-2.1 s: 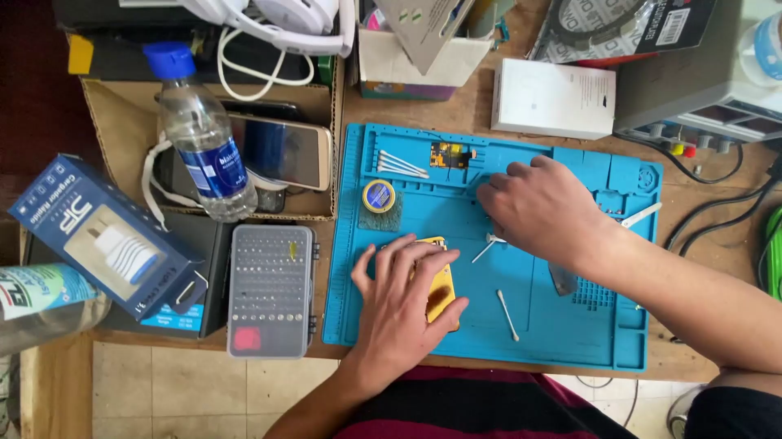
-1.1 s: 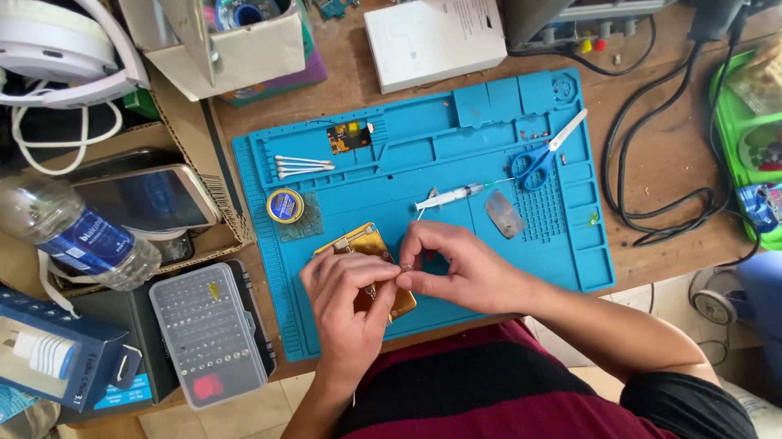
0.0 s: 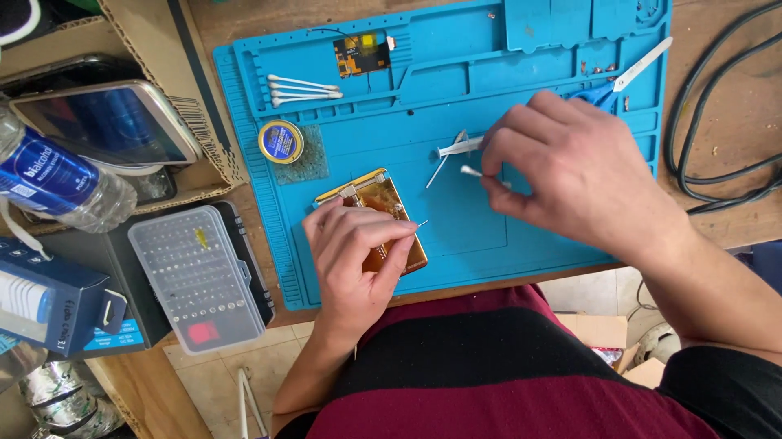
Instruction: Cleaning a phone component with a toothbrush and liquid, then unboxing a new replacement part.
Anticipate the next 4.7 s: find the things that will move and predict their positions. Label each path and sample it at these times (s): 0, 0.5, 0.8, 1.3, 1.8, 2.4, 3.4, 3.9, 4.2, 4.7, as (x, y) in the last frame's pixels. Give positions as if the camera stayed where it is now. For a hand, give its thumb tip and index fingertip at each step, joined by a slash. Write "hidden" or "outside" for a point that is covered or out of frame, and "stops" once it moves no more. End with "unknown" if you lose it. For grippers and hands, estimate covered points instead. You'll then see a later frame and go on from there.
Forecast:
white cotton swab: (485, 177) (494, 156) (439, 166) (444, 159) (427, 119) hidden hidden hidden hidden hidden
white cotton swab: (445, 160) (445, 160) (445, 160) (448, 165) (426, 122) hidden hidden hidden hidden hidden
small metal safety pin: (420, 224) (422, 223) (421, 222) hidden hidden hidden (397, 240) (420, 227) (423, 216) (441, 209)
left hand: (413, 230)/(408, 229) (417, 229)/(414, 228) (413, 228)/(412, 226) (414, 227)/(415, 226) (410, 230)/(407, 227) (403, 236)/(400, 233) (385, 251)/(363, 196) (417, 243)/(412, 239) (414, 234)/(413, 241) (418, 212)/(426, 233)
right hand: (486, 172)/(497, 167) (505, 149)/(512, 147) (454, 148)/(455, 148) (461, 138)/(480, 128) (461, 135)/(454, 109) (312, 88)/(323, 59) (408, 245)/(414, 232) (430, 226)/(431, 220) (435, 214)/(437, 209) (434, 208)/(438, 196)

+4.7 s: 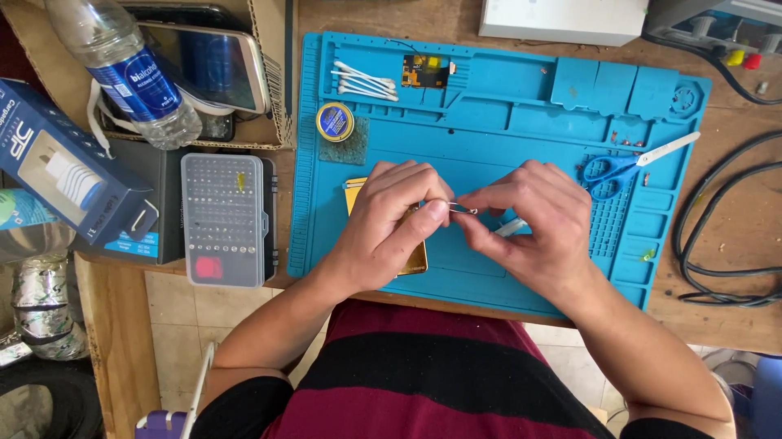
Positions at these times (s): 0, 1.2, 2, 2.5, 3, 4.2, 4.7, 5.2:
small metal safety pin: (461, 209) (478, 203) (480, 193) (482, 189) (481, 199) outside outside outside
left hand: (443, 199)/(442, 226) (455, 195)/(452, 230) (457, 191)/(461, 225) (462, 194)/(467, 225) (468, 216)/(466, 211) (368, 9)/outside outside outside/(388, 15)
right hand: (455, 209)/(461, 198) (459, 206)/(463, 195) (469, 206)/(467, 190) (466, 205)/(471, 197) (470, 208)/(482, 209) (472, 3)/outside outside outside

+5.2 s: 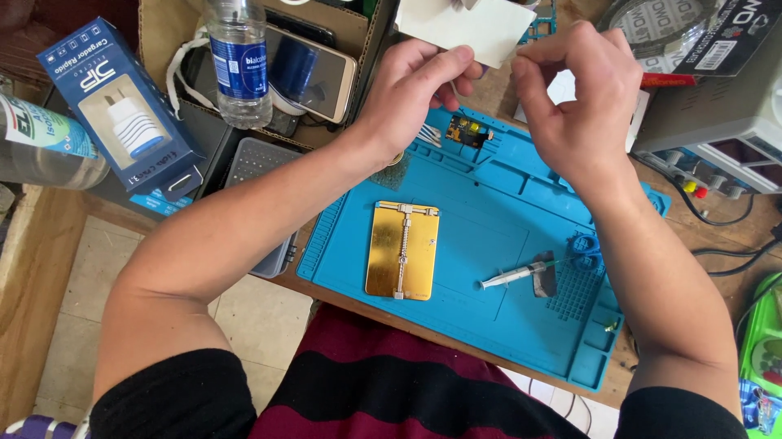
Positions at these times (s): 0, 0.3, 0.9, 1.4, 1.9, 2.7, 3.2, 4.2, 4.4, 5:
small metal safety pin: (523, 63) (523, 57) (523, 45) (524, 65) (518, 48) (543, 48) (536, 57) (533, 64) stops
left hand: (465, 51)/(481, 76) (464, 51)/(480, 75) (468, 41)/(487, 65) (470, 39)/(489, 66) (474, 30)/(491, 60) (516, 30)/(518, 40) (534, 18)/(525, 25) (532, 30)/(512, 38) (535, 29)/(509, 32) (524, 29)/(506, 43)
right hand: (521, 55)/(530, 68) (517, 56)/(522, 69) (515, 55)/(532, 35) (503, 67)/(510, 39) (498, 52)/(534, 43) (522, 52)/(537, 56) (538, 77)/(535, 65) (551, 66)/(546, 74) (548, 62)/(548, 78) (545, 61)/(546, 77)

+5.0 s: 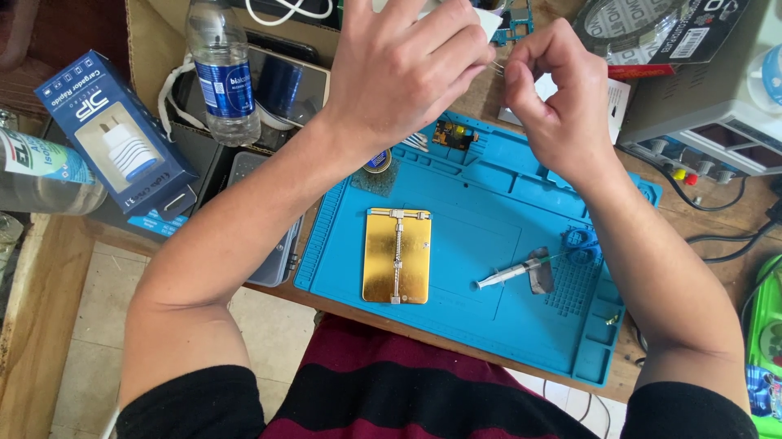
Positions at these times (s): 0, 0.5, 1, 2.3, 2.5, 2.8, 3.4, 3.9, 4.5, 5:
syringe with needle: (507, 273) (507, 273) (507, 273) (507, 273) (507, 273) (507, 273) (507, 273) (507, 273) (507, 273) (521, 262)
left hand: (485, 32)/(468, 46) (491, 37)/(469, 41) (496, 35)/(472, 38) (494, 33)/(471, 32) (495, 35)/(476, 29) (492, 37)/(473, 34) (493, 45)/(471, 36) (507, 139)/(484, 134) (392, 310)/(421, 216) (405, 299)/(429, 232)
right hand: (510, 60)/(513, 75) (513, 61)/(516, 75) (511, 61)/(513, 74) (492, 69)/(513, 61) (495, 65)/(512, 58) (504, 66)/(510, 56) (519, 65)/(530, 51) (608, 149)/(622, 141) (513, 281)/(519, 260) (516, 261)/(526, 251)

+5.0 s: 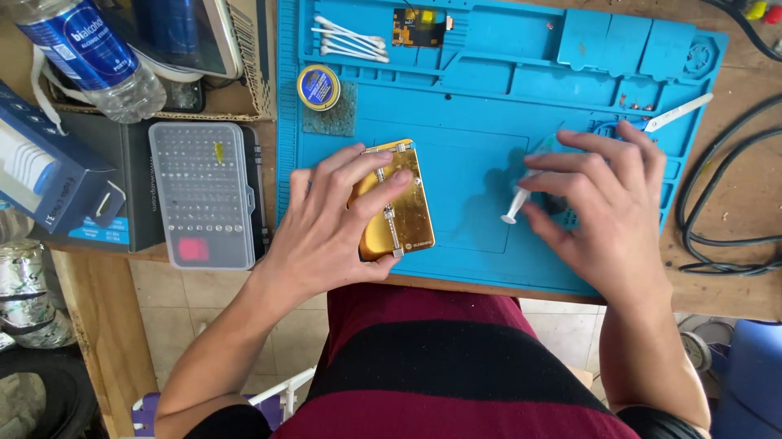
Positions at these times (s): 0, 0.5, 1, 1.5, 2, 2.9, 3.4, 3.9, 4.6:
gold circuit board holder: (390, 202) (462, 196) (462, 195) (461, 194) (460, 193) (444, 190) stops
syringe with needle: (523, 195) (686, 196) (677, 202) (669, 199) (677, 215) (574, 218) (543, 231) (579, 165) (475, 199)
left hand: (397, 253)/(401, 181) (464, 246)/(499, 190) (463, 260)/(489, 175) (474, 263)/(492, 156) (464, 264)/(484, 156) (432, 181)/(435, 177) (361, 190)/(377, 195) (389, 191)/(381, 199) (351, 196)/(366, 187)
right hand: (518, 193)/(528, 180) (647, 188)/(715, 177) (649, 190)/(697, 171) (646, 174)/(682, 160) (706, 182)/(702, 190) (579, 218)/(597, 215) (544, 233)/(557, 229) (584, 168)/(601, 161) (485, 197)/(499, 204)

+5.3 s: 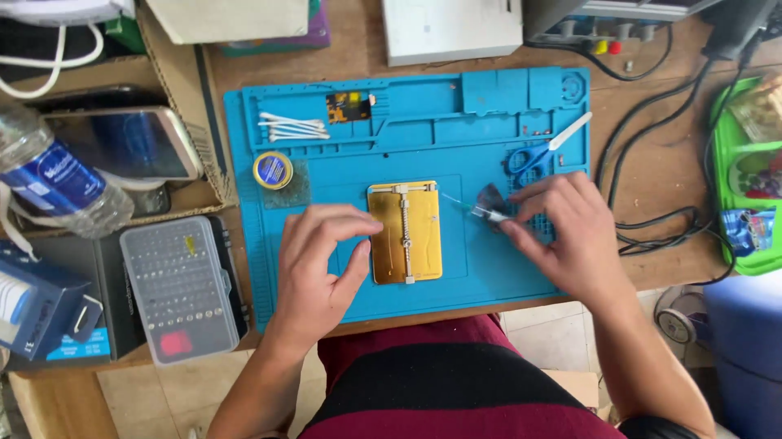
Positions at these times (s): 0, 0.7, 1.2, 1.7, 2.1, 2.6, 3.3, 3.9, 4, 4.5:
pink and white toothbrush: hidden hidden hidden outside (606, 266) (461, 272) (487, 267) (486, 259) (483, 241) (439, 204)
left hand: (367, 240)/(380, 226) (408, 264)/(427, 246) (389, 312)/(410, 291) (412, 299)/(414, 287) (405, 279)/(365, 214) (493, 306)/(470, 291) (416, 298)/(387, 194) (422, 299)/(374, 192) stops
right hand: (503, 220)/(525, 223) (412, 272)/(423, 258) (244, 39)/outside outside (659, 289)/(633, 214) (493, 317)/(477, 287) (517, 275)/(498, 262) (517, 265)/(494, 251) (521, 250)/(500, 231) (469, 207)/(444, 194)

